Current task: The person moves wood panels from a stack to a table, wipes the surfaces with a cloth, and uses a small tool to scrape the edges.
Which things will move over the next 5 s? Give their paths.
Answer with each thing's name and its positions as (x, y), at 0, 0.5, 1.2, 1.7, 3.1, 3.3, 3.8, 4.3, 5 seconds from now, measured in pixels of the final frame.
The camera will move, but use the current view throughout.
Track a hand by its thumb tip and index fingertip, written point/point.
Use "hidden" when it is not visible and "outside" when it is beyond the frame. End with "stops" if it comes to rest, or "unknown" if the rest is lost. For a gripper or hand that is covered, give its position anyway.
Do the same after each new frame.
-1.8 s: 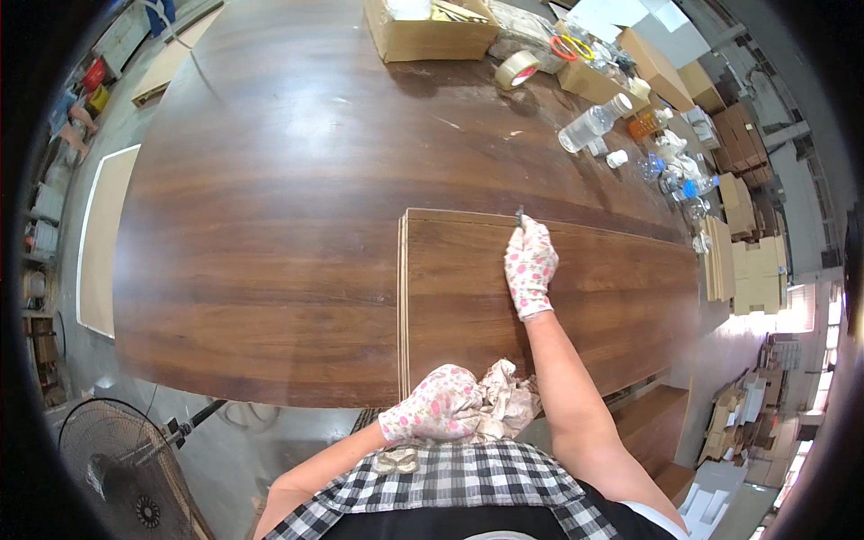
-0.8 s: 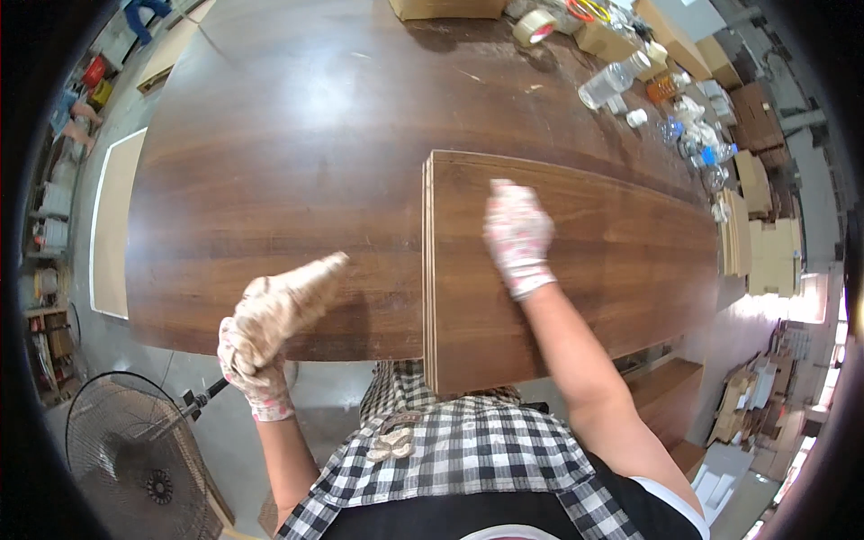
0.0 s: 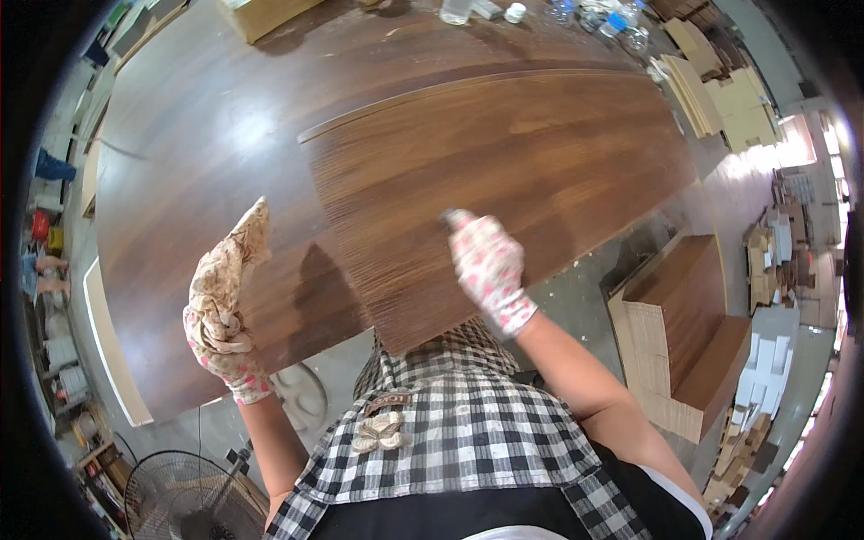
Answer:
stained beige cloth: (227, 274) (297, 219) (475, 171) (496, 145) (564, 112) (651, 121) (661, 121) (614, 80) (540, 75)
small metal scraper blade: (448, 219) (501, 225) (625, 172) (667, 166) (691, 147) (704, 169) (695, 162) (681, 144) (671, 121)
left hand: (226, 310)/(204, 298) (271, 257)/(254, 237) (488, 190)/(485, 156) (508, 165)/(503, 133) (571, 125)/(564, 98) (665, 147)/(662, 139) (665, 129)/(663, 114) (618, 94)/(618, 72) (547, 83)/(535, 66)
right hand: (434, 252)/(430, 247) (506, 235)/(501, 235) (619, 185)/(616, 184) (665, 180)/(661, 179) (688, 157)/(687, 153) (702, 178)/(702, 174) (692, 172)/(692, 167) (678, 155)/(677, 148) (667, 132)/(665, 127)

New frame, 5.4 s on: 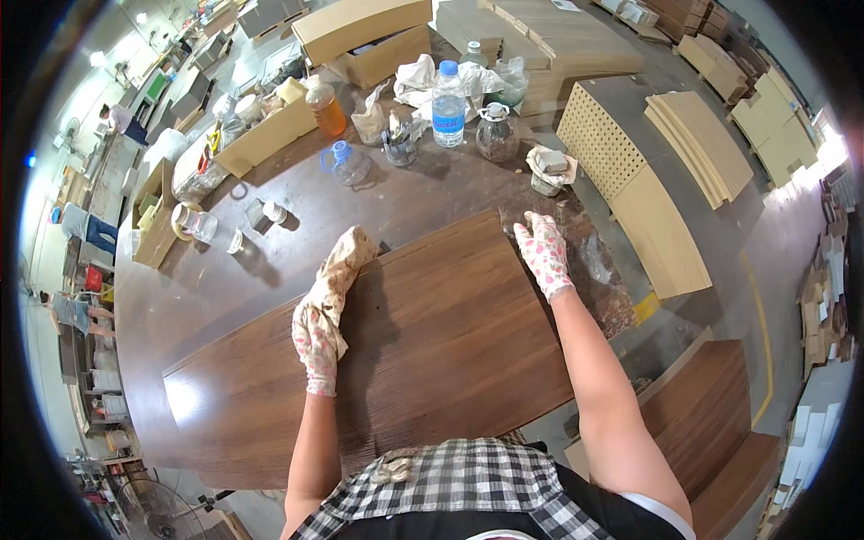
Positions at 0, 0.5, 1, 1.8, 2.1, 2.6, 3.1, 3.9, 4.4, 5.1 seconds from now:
stained beige cloth: (332, 283) (325, 288) (313, 294) (320, 288) (317, 288) (448, 324) (260, 363) (217, 430) (345, 493) (431, 536)
thin edge shaving strip: (509, 216) (531, 216) hidden hidden hidden hidden hidden hidden hidden hidden
left hand: (309, 313)/(306, 301) (304, 320)/(300, 308) (296, 315)/(294, 300) (299, 313)/(298, 299) (300, 308)/(299, 296) (446, 375)/(441, 347) (300, 403)/(289, 393) (223, 450)/(213, 443) (328, 496)/(326, 494) outside
right hand: (515, 231)/(525, 211) (566, 211)/(571, 213) (668, 257)/(669, 252) (629, 315)/(622, 302) (603, 388)/(594, 380) (591, 290)/(585, 273) (380, 342)/(366, 333) (290, 353)/(275, 345) (262, 408)/(248, 408) (338, 535)/(339, 538)

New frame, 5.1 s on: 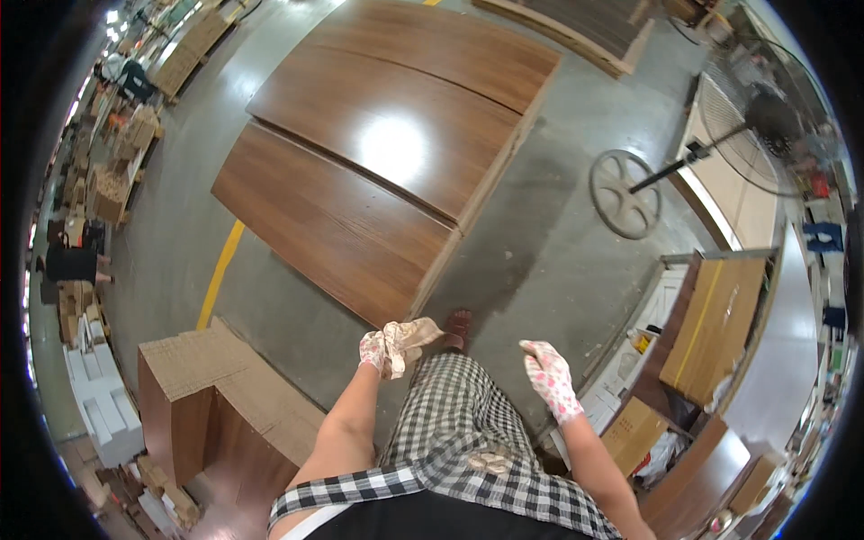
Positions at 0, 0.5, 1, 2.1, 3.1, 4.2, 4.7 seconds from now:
stained beige cloth: (405, 342) (400, 355) (381, 378) (385, 362) (490, 489) outside outside
bunch of brown wood panels: (331, 223) (324, 219) (302, 239) (430, 295) outside outside outside
left hand: (389, 331)/(392, 331) (379, 345)/(375, 341) (361, 373)/(357, 369) (340, 332)/(361, 326) (520, 489)/(518, 473) outside outside
right hand: (530, 358)/(525, 345) (458, 254)/(453, 240) (440, 295)/(448, 285) (600, 328)/(584, 342) outside outside outside

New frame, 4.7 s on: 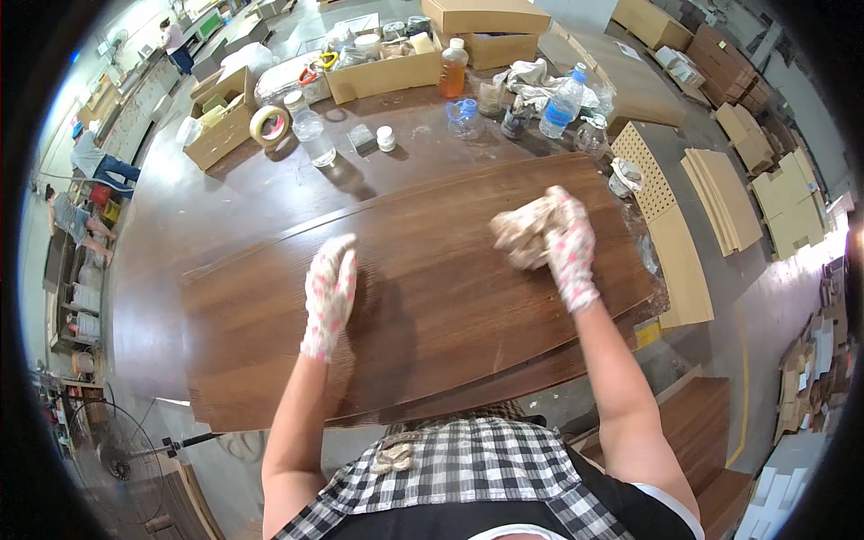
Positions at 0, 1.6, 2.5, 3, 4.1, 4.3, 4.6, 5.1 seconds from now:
stained beige cloth: (527, 229) (664, 261) (541, 274) (491, 209) (504, 233) (198, 303) (247, 357) (230, 363)
left hand: (349, 258)/(351, 242) (374, 237)/(378, 231) (360, 229)/(367, 223) (346, 234)/(353, 228) (185, 355)/(172, 344) (185, 382)/(173, 370) (171, 396)/(161, 384) (187, 377)/(179, 360)
right hand: (547, 218)/(549, 195) (660, 252)/(658, 243) (524, 321)/(531, 300) (497, 241)/(506, 219) (458, 220)/(474, 225) (210, 330)/(201, 317) (274, 368)/(270, 357) (261, 405)/(252, 391)

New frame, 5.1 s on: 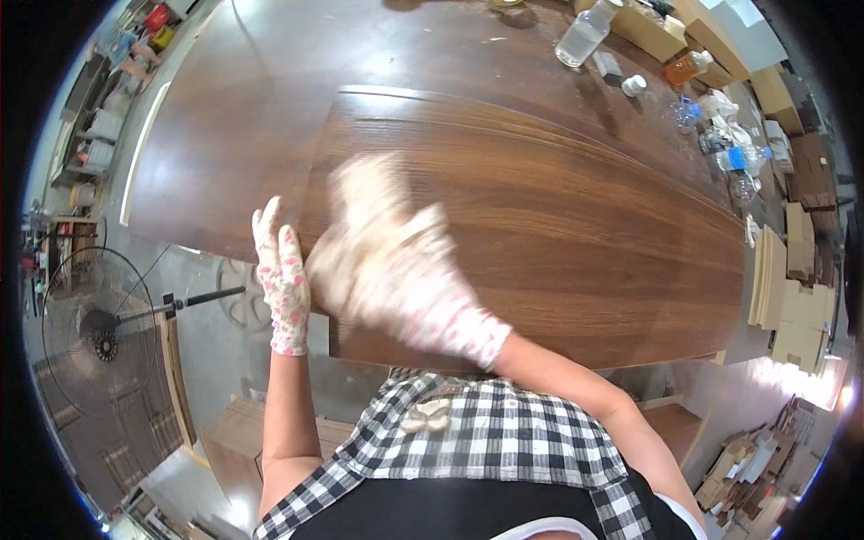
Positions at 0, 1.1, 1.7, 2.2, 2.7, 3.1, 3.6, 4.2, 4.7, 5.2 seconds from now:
stained beige cloth: (367, 229) (619, 281) (720, 321) (716, 307) (741, 320) (678, 232) (668, 231) (677, 232) (684, 236) (685, 241)
small metal scraper blade: hidden hidden hidden (731, 287) (731, 287) (731, 287) (732, 275) (701, 335) (733, 333) (736, 261)
bunch of brown wood panels: (533, 243) (554, 248) (602, 261) (648, 265) stops
left hand: (284, 235)/(274, 205) (320, 202)/(305, 174) (287, 169)/(271, 157) (588, 138)/(614, 112) (719, 316)/(736, 259) (669, 244)/(679, 234) (660, 242)/(670, 232) (665, 238)/(676, 231) (673, 242)/(683, 236) (674, 247)/(687, 241)
right hand: (404, 299)/(391, 276) (595, 291)/(612, 264) (717, 323)/(722, 324) (705, 330)/(705, 320) (741, 344)/(749, 335) (733, 301)/(734, 299) (727, 274)/(723, 275) (692, 341)/(689, 344) (720, 338)/(716, 338) (727, 263)/(724, 265)

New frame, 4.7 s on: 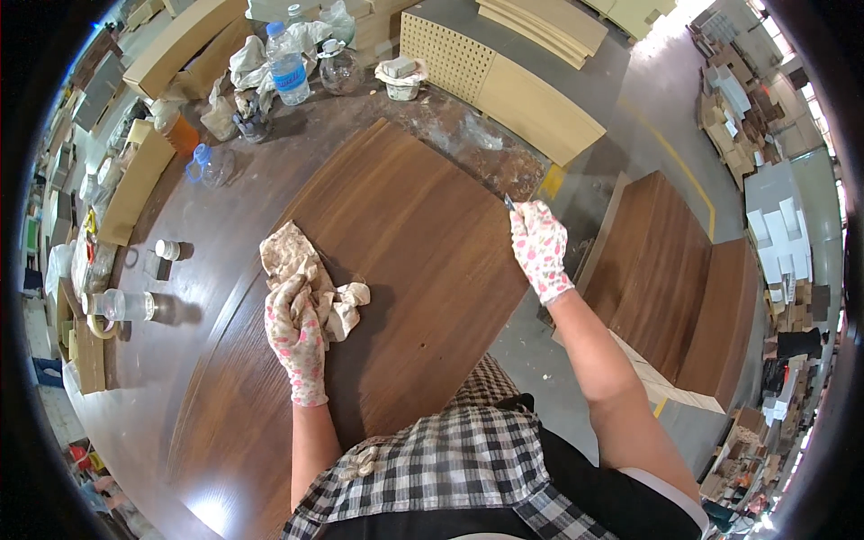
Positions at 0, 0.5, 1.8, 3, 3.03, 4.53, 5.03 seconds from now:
stained beige cloth: (305, 279) (309, 283) (302, 287) (288, 302) (296, 300) (219, 445) (206, 455)
small metal scraper blade: (509, 204) (407, 142) (535, 240) hidden hidden (239, 367) (336, 394)
left hand: (305, 304)/(301, 285) (311, 306)/(308, 284) (294, 306)/(291, 283) (309, 306)/(283, 277) (298, 309)/(280, 280) (230, 458)/(216, 449) (214, 468)/(197, 454)
right hand: (515, 213)/(513, 218) (416, 147)/(421, 151) (540, 253)/(540, 254) (412, 306)/(415, 301) (396, 323)/(400, 318) (259, 356)/(262, 357) (366, 385)/(371, 385)

